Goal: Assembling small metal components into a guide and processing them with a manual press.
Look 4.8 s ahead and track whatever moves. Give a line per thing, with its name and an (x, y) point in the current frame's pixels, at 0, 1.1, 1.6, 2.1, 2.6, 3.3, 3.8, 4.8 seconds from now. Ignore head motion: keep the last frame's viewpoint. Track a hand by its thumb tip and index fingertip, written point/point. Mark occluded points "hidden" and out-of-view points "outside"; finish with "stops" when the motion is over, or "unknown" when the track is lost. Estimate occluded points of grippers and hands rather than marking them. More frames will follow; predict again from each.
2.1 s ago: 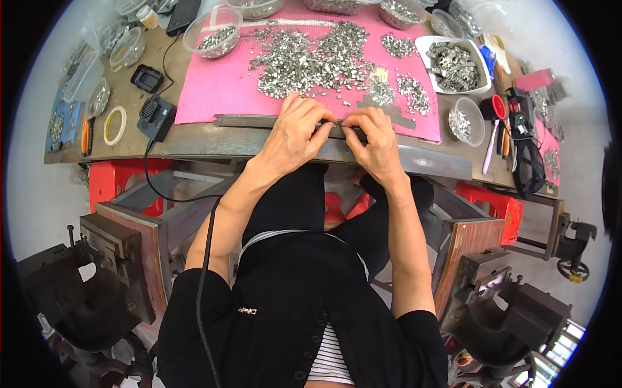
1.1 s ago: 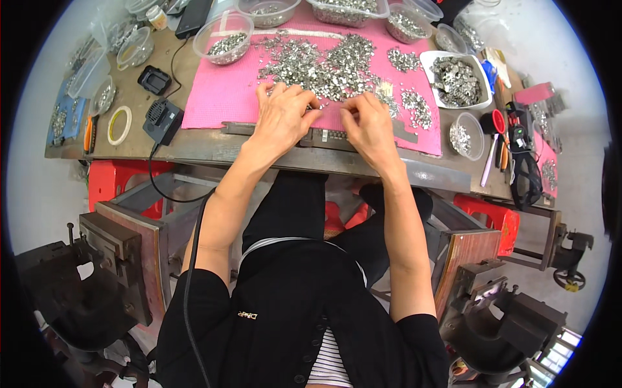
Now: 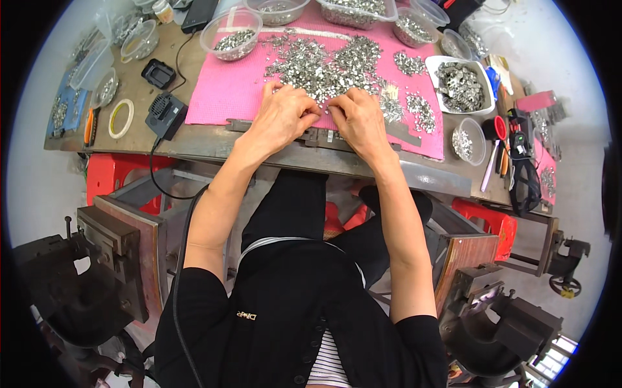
left hand: (315, 116)/(313, 113) (316, 115)/(314, 114) (356, 142)/(356, 137) (338, 133)/(340, 127) (334, 151)/(330, 125) (331, 150)/(328, 124) (332, 150)/(330, 122) (319, 150)/(315, 122)
right hand: (332, 107)/(332, 104) (341, 115)/(339, 113) (369, 140)/(373, 137) (340, 95)/(340, 90) (460, 126)/(462, 122) (424, 136)/(426, 131) (414, 143)/(416, 139) (399, 145)/(404, 143)

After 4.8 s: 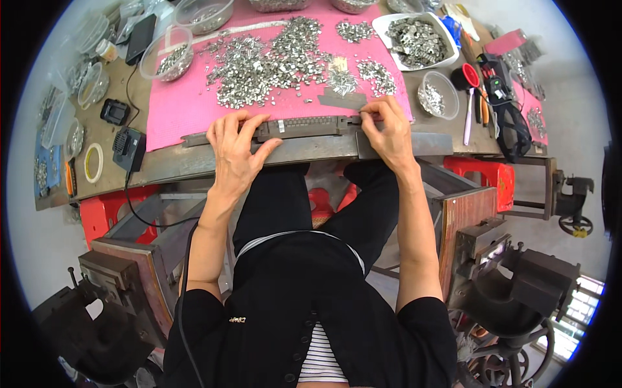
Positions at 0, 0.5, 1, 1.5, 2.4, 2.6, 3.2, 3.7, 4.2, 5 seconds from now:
long hinged metal guide jig: (275, 128) (274, 129) (275, 130) (273, 130) (274, 130) (275, 136) (273, 138) (275, 144) (279, 149) (283, 147)
left hand: (279, 142)/(266, 116) (279, 133)/(269, 113) (301, 96)/(298, 87) (299, 125)/(296, 119) (278, 132)/(265, 116) (270, 143)/(253, 132) (271, 147)/(255, 139) (273, 153)/(258, 148) (277, 159)/(261, 151) (280, 158)/(265, 151)
right hand: (362, 117)/(365, 113) (340, 129)/(336, 121) (343, 121)/(342, 116) (337, 120)/(341, 114) (336, 135)/(344, 114) (337, 140)/(346, 121) (338, 140)/(348, 122) (341, 144)/(350, 127) (345, 148)/(351, 128) (349, 147)/(355, 126)

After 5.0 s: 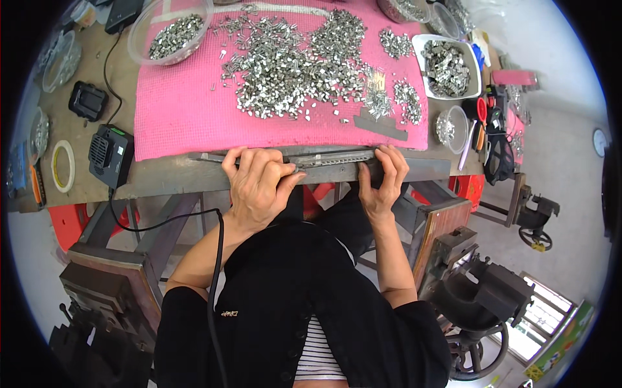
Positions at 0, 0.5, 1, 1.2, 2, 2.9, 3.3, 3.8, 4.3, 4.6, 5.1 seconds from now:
left hand: (299, 173)/(287, 168) (311, 135)/(312, 122) (324, 107)/(325, 102) (327, 113)/(326, 105) (310, 141)/(311, 133) (326, 112)/(327, 85) (313, 133)/(316, 115) (319, 110)/(311, 104) (314, 105)/(306, 101) (313, 107)/(309, 103) (323, 142)/(322, 137)
right hand: (362, 163)/(378, 149) (361, 138)/(367, 123) (341, 114)/(341, 104) (342, 115)/(343, 105) (339, 120)/(343, 118) (338, 99)/(342, 75) (354, 130)/(343, 116) (342, 106)/(341, 102) (340, 128)/(343, 126) (333, 136)/(335, 134) (330, 114)/(338, 110)

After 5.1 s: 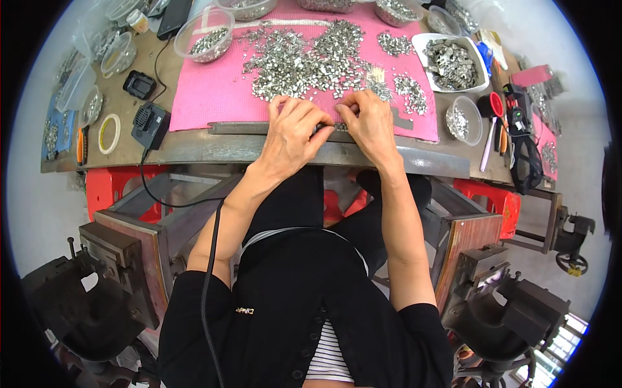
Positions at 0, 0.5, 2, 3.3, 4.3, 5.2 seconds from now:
left hand: (329, 129)/(326, 123) (327, 115)/(328, 110) (319, 122)/(328, 108) (326, 103)/(323, 99) (336, 123)/(338, 116) (349, 127)/(348, 122)
right hand: (338, 108)/(345, 105) (347, 120)/(347, 115) (360, 117)/(352, 106) (356, 105)/(358, 103) (363, 127)/(362, 120) (365, 127)/(366, 123)

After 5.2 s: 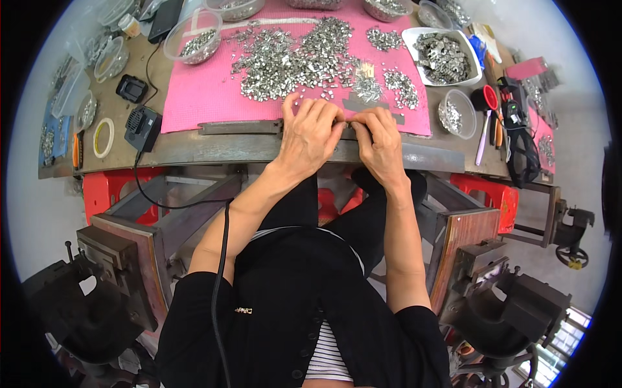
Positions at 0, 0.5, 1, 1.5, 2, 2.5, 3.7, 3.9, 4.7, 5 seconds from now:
long hinged metal guide jig: (290, 128) (288, 128) (311, 127) (322, 134) (319, 133) stops
left hand: (340, 124)/(338, 119) (223, 138)/(213, 119) (304, 154)/(303, 127) (329, 142)/(334, 125) (327, 141)/(334, 125) (333, 140)/(335, 117) (301, 42)/(292, 41) (303, 38)/(295, 38) (322, 112)/(321, 111) (324, 112)/(324, 108)
right hand: (355, 124)/(356, 119) (358, 122)/(361, 116) (368, 120)/(372, 113) (368, 143)/(367, 140) (395, 49)/(398, 48) (405, 48)/(404, 48) (351, 128)/(355, 125) (349, 128)/(352, 125) (341, 52)/(346, 48) (346, 47)/(350, 44)

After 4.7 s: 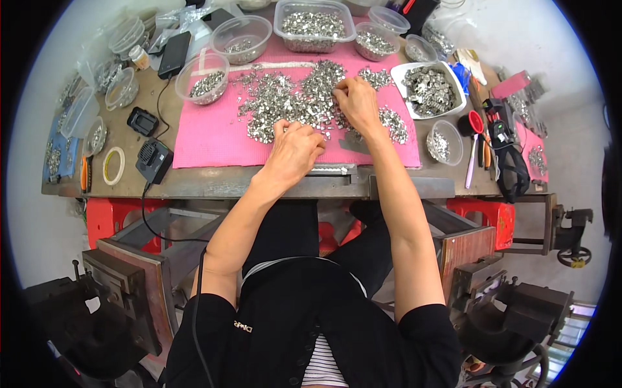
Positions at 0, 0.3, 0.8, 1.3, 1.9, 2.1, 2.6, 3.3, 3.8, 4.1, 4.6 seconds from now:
left hand: (320, 150)/(319, 149) (322, 150)/(322, 147) (332, 165)/(331, 161) (332, 175)/(334, 161) (320, 175)/(319, 157) (320, 174)/(316, 157) (335, 104)/(334, 101) (339, 92)/(338, 90) (339, 89)/(342, 83) (338, 111)/(348, 107) (327, 145)/(333, 141)
right hand: (335, 92)/(340, 88) (340, 87)/(343, 84) (339, 131)/(344, 128) (337, 144)/(338, 140) (339, 166)/(342, 162) (338, 166)/(341, 161) (341, 171)/(341, 165) (344, 166)/(343, 162) (343, 166)/(342, 161) (356, 161)/(355, 157) (374, 144)/(372, 138)

